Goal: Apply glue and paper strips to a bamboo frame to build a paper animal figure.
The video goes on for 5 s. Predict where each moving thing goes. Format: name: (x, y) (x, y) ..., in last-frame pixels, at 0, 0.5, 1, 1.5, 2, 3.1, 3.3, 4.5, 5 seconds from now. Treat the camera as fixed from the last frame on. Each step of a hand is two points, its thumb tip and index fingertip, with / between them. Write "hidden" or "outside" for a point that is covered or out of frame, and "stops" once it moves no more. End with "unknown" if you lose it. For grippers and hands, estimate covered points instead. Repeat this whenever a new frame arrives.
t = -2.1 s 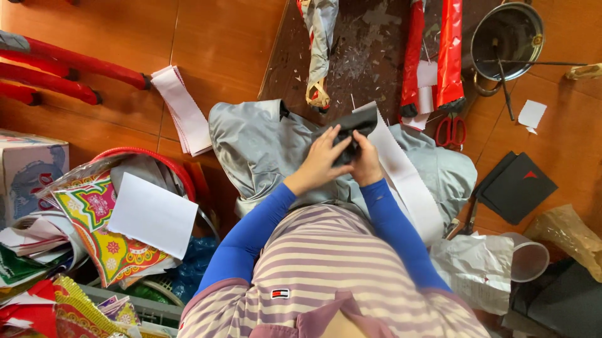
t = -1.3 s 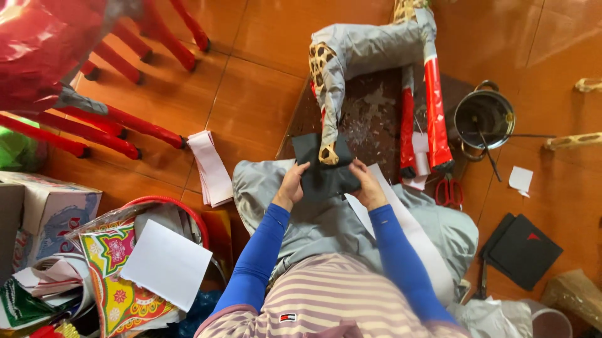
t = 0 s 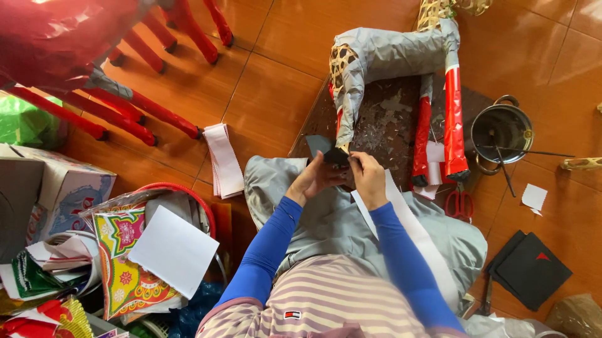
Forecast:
bamboo and paper animal figure: (390, 54) (390, 54) (384, 62) (382, 61) (382, 64) (366, 115) (369, 111) (447, 45) (393, 54)
black paper sheet: (331, 155) (335, 155) (347, 164) (358, 167) (351, 166) (343, 168) (339, 167) stops
red paper strip with white back: (416, 235) (416, 235) (416, 235) (416, 235) (416, 235) (416, 235) (387, 192) (456, 159) (475, 207)
left hand: (321, 152)/(341, 156) (341, 156)/(335, 148) (348, 146)/(343, 137) (355, 149)/(353, 140) (353, 150)/(354, 143) (352, 153)/(354, 151) (350, 151)/(355, 146) (344, 145)/(350, 144) (342, 140)/(348, 142)
right hand: (351, 159)/(352, 156) (352, 149)/(355, 148) (351, 146)/(355, 148) (379, 161)/(374, 160) (353, 158)/(355, 155) (361, 161)/(360, 148) (384, 183)/(392, 177) (470, 119)/(479, 116) (505, 147)/(505, 133)

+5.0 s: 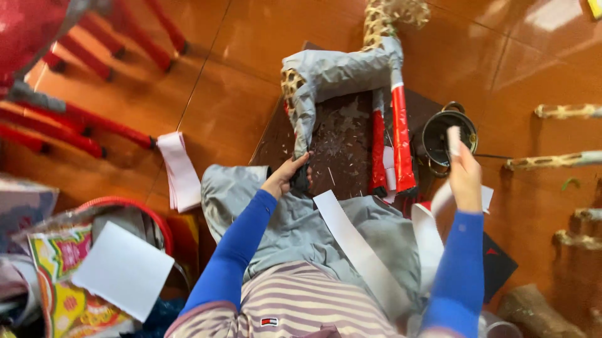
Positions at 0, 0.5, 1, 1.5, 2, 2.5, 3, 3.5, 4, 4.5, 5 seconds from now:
bamboo and paper animal figure: (339, 73) (306, 84) (306, 102) (306, 102) (306, 102) (310, 107) (322, 91) (331, 72) (319, 76) (319, 79) (313, 83)
black paper sheet: (301, 178) hidden hidden hidden hidden hidden hidden (318, 186) (317, 189) (315, 191) (312, 194)
red paper strip with white back: (433, 211) (252, 217) (221, 185) (322, 138) (337, 137) (337, 133) (344, 142) (324, 170) (257, 160) (251, 163) (215, 163)
left hand: (306, 153)/(313, 154) (287, 141)/(309, 151) (291, 168)/(295, 170) (295, 161)/(299, 164) (300, 168)/(300, 160) (319, 164)/(318, 157) (310, 162)/(322, 163) (309, 169)/(300, 154) (294, 172)/(295, 182) (301, 180)/(303, 184) (276, 143)/(277, 152)
right hand: (453, 155)/(453, 142) (301, 173)/(291, 161) (306, 188)/(303, 173) (339, 169)/(338, 166) (336, 170)/(341, 167) (341, 170)/(341, 172) (314, 164)/(333, 150) (310, 158)/(306, 161) (315, 154)/(308, 156) (313, 156)/(307, 162) (306, 164)/(316, 148)

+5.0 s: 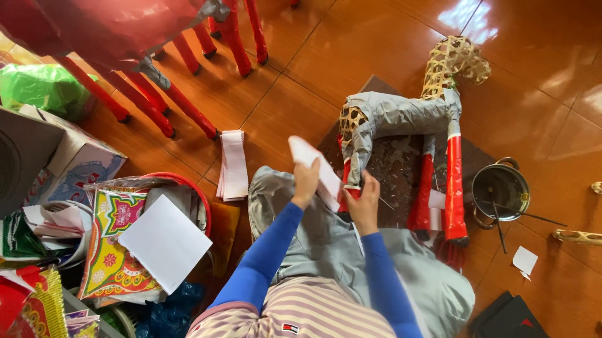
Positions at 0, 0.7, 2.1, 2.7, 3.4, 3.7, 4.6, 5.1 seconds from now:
bamboo and paper animal figure: (400, 115) (395, 111) (395, 120) (388, 123) (404, 119) (404, 114) (391, 116) (396, 113)
black paper sheet: (345, 216) (346, 212) (344, 220) (341, 221) (343, 226) (343, 222) (354, 230) (353, 229)
red paper strip with white back: (318, 169) (367, 174) (338, 147) (386, 181) (345, 171) (360, 124) (356, 176) (340, 134)
left hand: (320, 159)/(319, 168) (358, 188)/(362, 183) (343, 142)/(329, 120) (358, 182)/(360, 180) (353, 176)/(335, 151) (375, 152)/(375, 127) (368, 176)/(350, 154) (346, 132)/(332, 114)
right hand: (346, 186)/(360, 173) (374, 181)/(373, 178) (354, 175)/(360, 166) (371, 186)/(365, 191) (354, 167)/(349, 167) (363, 164)/(367, 159) (362, 152)/(357, 158) (366, 148)/(354, 154)

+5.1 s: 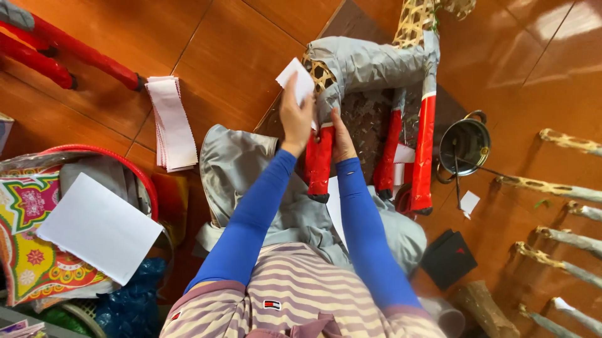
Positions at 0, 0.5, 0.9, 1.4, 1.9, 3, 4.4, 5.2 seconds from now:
bamboo and paper animal figure: (372, 66) (391, 63) (370, 59) (361, 56) (367, 57) (370, 59) (368, 47) (364, 45)
black paper sheet: (319, 198) (319, 193) (312, 188) (316, 182) (319, 193) (320, 194) (318, 185) (318, 183)
red paper strip with white back: (303, 94) (355, 92) (340, 93) (346, 103) (353, 109) (324, 138) (327, 125) (326, 122)
left hand: (310, 94)/(291, 71) (340, 92)/(329, 66) (327, 100)/(340, 109) (340, 112)/(335, 115) (314, 110)/(340, 117) (337, 141)/(337, 138) (306, 84)/(300, 78) (325, 84)/(326, 80)
right hand: (334, 109)/(320, 114) (352, 95)/(349, 101) (318, 157)/(342, 142) (321, 149)/(335, 136) (371, 103)/(371, 99) (319, 94)/(324, 100) (313, 142)/(327, 124) (309, 137)/(319, 122)

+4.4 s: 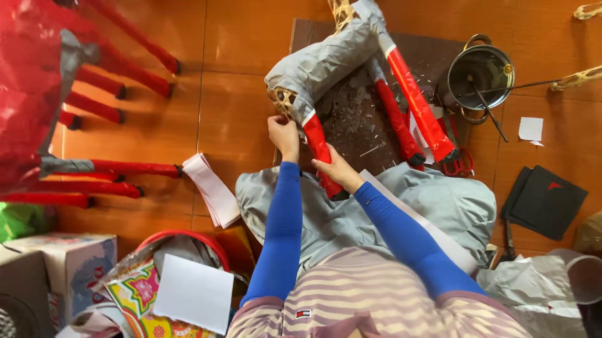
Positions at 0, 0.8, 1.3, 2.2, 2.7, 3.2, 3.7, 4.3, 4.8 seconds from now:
bamboo and paper animal figure: (322, 64) (321, 63) (323, 67) (335, 51) (237, 96) (210, 131) stops
black paper sheet: (340, 195) (337, 193) (336, 196) (341, 169) (321, 197) (307, 206) stops
red paper strip with white back: (318, 143) (314, 141) (313, 144) (323, 119) (303, 147) (291, 168) stops
red paper strip with white back: (423, 223) (423, 223) (423, 223) (423, 223) (423, 223) (423, 223) (371, 218) (376, 218) (375, 233)
left hand: (289, 121)/(283, 119) (299, 112)/(300, 109) (294, 119)/(297, 119) (305, 150)/(293, 139) (266, 185)/(238, 166) (234, 198)/(230, 177) (320, 219)/(320, 206) (315, 191)/(319, 189) (369, 229)/(372, 218)
right hand: (313, 162)/(319, 141) (308, 160)/(313, 143) (308, 161)/(313, 146) (314, 135)/(312, 122) (306, 173)/(303, 146) (331, 184)/(329, 162) (379, 219)/(378, 202) (389, 236)/(387, 231) (379, 229)/(378, 229)

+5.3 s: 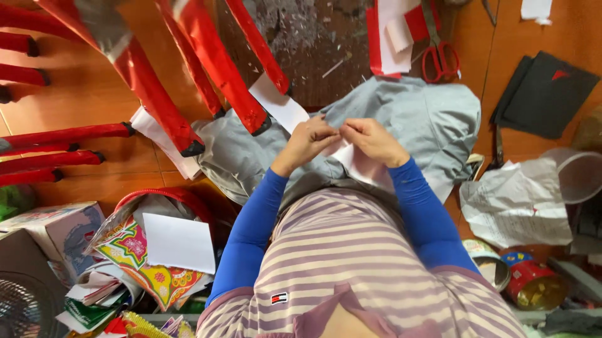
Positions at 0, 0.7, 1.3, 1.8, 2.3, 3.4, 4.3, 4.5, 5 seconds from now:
red paper strip with white back: (340, 150) (302, 154) (343, 146) (334, 121) (322, 124) (316, 44) (323, 54) (319, 54) (317, 53)
thin dark glue brush: (489, 12) (489, 12) (489, 12) (489, 12) (489, 12) (472, 12) (428, 8) (389, 7) (319, 11)
left hand: (336, 140)/(337, 135) (327, 134)/(334, 124) (343, 154)/(349, 130) (334, 132)/(336, 97) (312, 101)/(320, 96) (314, 95)/(309, 83) (307, 99)/(308, 98) (308, 101)/(309, 98) (315, 111)/(320, 105)
right hand: (342, 132)/(346, 140) (322, 151)/(315, 138) (258, 244)/(259, 234) (363, 105)/(362, 113) (355, 80)/(356, 75) outside (422, 20)/(411, 21) (399, 31)/(388, 35) (340, 52)/(329, 33)

